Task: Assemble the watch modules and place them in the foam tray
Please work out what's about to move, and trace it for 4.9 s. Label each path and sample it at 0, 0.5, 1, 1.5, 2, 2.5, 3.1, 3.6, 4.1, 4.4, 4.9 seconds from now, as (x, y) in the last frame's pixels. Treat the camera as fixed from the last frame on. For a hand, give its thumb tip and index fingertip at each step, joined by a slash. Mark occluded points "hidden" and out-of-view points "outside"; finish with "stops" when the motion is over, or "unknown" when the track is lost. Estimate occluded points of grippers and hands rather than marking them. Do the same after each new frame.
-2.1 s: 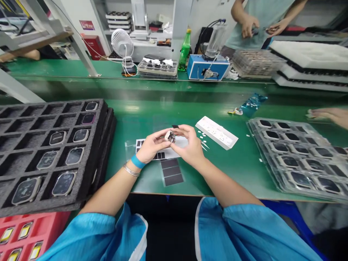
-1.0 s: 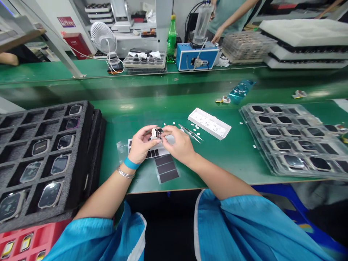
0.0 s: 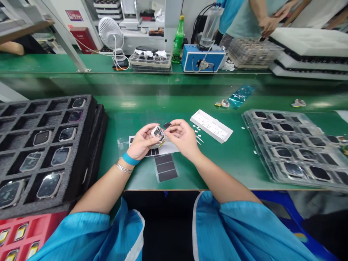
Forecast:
white watch module with yellow battery: (158, 133) (158, 132) (153, 129) (164, 139) (159, 140) (159, 141) (158, 141) (160, 140) (158, 138) stops
small black adhesive pad: (167, 125) (163, 130) (172, 116) (165, 119) (165, 124) hidden hidden hidden hidden hidden hidden
left hand: (161, 139)/(158, 126) (160, 137)/(158, 126) (154, 131)/(153, 122) (164, 140)/(167, 133) (165, 138)/(164, 136) (163, 138)/(164, 136) (162, 138)/(163, 136) (161, 142)/(166, 135) (155, 136)/(162, 132) (160, 136)/(162, 129) (162, 136)/(163, 129)
right hand: (165, 134)/(171, 125) (164, 135)/(164, 130) (168, 132)/(173, 119) (167, 133)/(166, 121) (167, 130)/(167, 124) (162, 141)/(163, 142) (161, 142)/(162, 141) (163, 132)/(164, 133) (160, 138)/(156, 139) (159, 139)/(157, 130) (158, 141)/(158, 130)

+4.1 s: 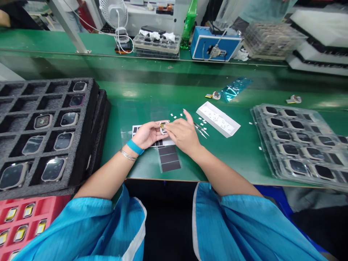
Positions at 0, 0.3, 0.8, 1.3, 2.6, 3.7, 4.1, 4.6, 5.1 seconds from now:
white watch module with yellow battery: (164, 128) (164, 125) (165, 126) (148, 124) hidden (50, 101) (54, 100) (52, 102) (51, 103)
white watch module with yellow battery: (216, 95) (216, 95) (216, 95) (216, 95) (216, 95) (182, 102) (186, 118) (186, 122) (172, 125)
left hand: (160, 126)/(168, 122) (166, 126)/(168, 119) (169, 126)/(169, 119) (152, 124)/(152, 110) (60, 102)/(38, 98) (59, 102)/(46, 101) (60, 99)/(46, 102) (91, 97)/(56, 81) (173, 129)/(173, 114)
right hand: (166, 128)/(161, 130) (164, 129)/(163, 120) (163, 131)/(163, 119) (166, 126)/(171, 112) (210, 87)/(212, 93) (181, 107)/(183, 96) (176, 123)/(178, 111) (179, 120)/(182, 110) (169, 128)/(171, 118)

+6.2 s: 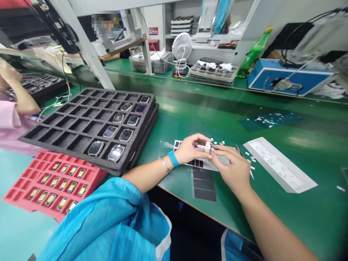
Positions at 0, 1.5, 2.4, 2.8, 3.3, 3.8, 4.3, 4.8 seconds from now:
white watch module with yellow battery: (208, 147) (204, 140) (208, 154) (197, 148) (198, 148) (198, 150) (202, 152) (203, 156)
left hand: (215, 161)/(210, 142) (206, 144)/(205, 133) (211, 152)/(211, 148) (200, 147)/(201, 145) (202, 148)/(202, 146) (202, 149)/(201, 146) (207, 150)/(206, 146) (208, 153)/(207, 151)
right hand: (213, 152)/(210, 153) (216, 151)/(216, 147) (216, 149)/(215, 140) (204, 161)/(203, 162) (206, 161)/(204, 164) (203, 161)/(204, 162) (213, 155)/(218, 156) (207, 156)/(215, 150)

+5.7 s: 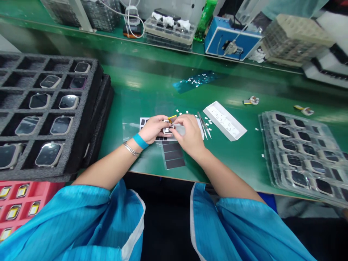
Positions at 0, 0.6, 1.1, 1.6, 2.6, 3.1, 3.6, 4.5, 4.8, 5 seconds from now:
white watch module with yellow battery: (168, 129) (171, 128) (170, 121) (172, 122) (46, 55) (52, 61) (58, 66) stops
white watch module with yellow battery: (254, 100) (254, 100) (254, 100) (254, 100) (254, 100) (245, 94) (221, 85) (169, 115) stops
left hand: (171, 125)/(171, 122) (176, 129)/(176, 123) (172, 120)/(174, 114) (178, 125)/(178, 116) (73, 62)/(43, 47) (98, 86)/(84, 49) (168, 122)/(169, 107) (175, 128)/(172, 111) stops
right hand: (172, 128)/(175, 123) (177, 120)/(176, 121) (173, 125)/(169, 123) (170, 127)/(170, 115) (180, 120)/(177, 118) (239, 81)/(244, 84) (213, 86)/(218, 83) (174, 123)/(170, 122) stops

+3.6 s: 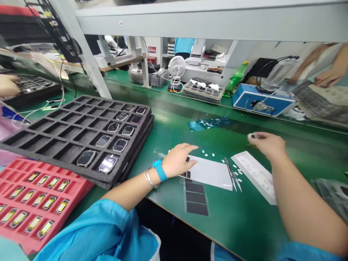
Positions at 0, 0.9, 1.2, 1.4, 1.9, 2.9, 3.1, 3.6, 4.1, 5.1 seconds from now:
white watch module with yellow battery: (252, 138) (198, 156) (198, 157) (198, 157) (196, 151) (200, 158) (197, 156) (204, 167) (204, 168) (187, 159)
left hand: (196, 161)/(198, 148) (203, 169)/(200, 153) (204, 169)/(198, 153) (205, 168)/(199, 153) (197, 153)/(194, 143) (199, 163)/(198, 150) (198, 160)/(197, 149) (203, 169)/(203, 159) (203, 169)/(204, 160) (189, 154)/(189, 154)
right hand: (244, 137)/(248, 136) (202, 164)/(198, 162) (202, 164)/(197, 162) (202, 163)/(197, 163) (247, 158)/(243, 157) (198, 169)/(199, 156) (205, 167)/(203, 162) (210, 163)/(207, 155) (208, 162)/(206, 155) (191, 172)/(190, 172)

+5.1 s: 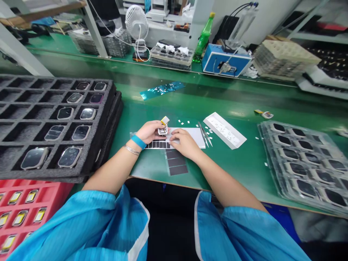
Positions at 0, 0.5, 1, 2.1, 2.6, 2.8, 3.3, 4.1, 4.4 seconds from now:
white watch module with yellow battery: (163, 130) (163, 132) (167, 135) (168, 135) (168, 136) (168, 136) (168, 136) (170, 131) (172, 130)
left hand: (165, 126)/(165, 125) (166, 128)/(166, 128) (172, 131)/(171, 130) (171, 131)/(170, 129) (171, 131)/(172, 129) (171, 132)/(172, 130) (173, 132)/(173, 130) (169, 130)/(174, 125) (175, 132)/(175, 124)
right hand: (170, 142)/(169, 143) (171, 141)/(170, 144) (172, 134)/(177, 135) (172, 136)/(173, 140) (170, 135)/(176, 129) (171, 135)/(175, 131) (172, 133)/(177, 124) (172, 133)/(168, 135) (171, 134)/(172, 122)

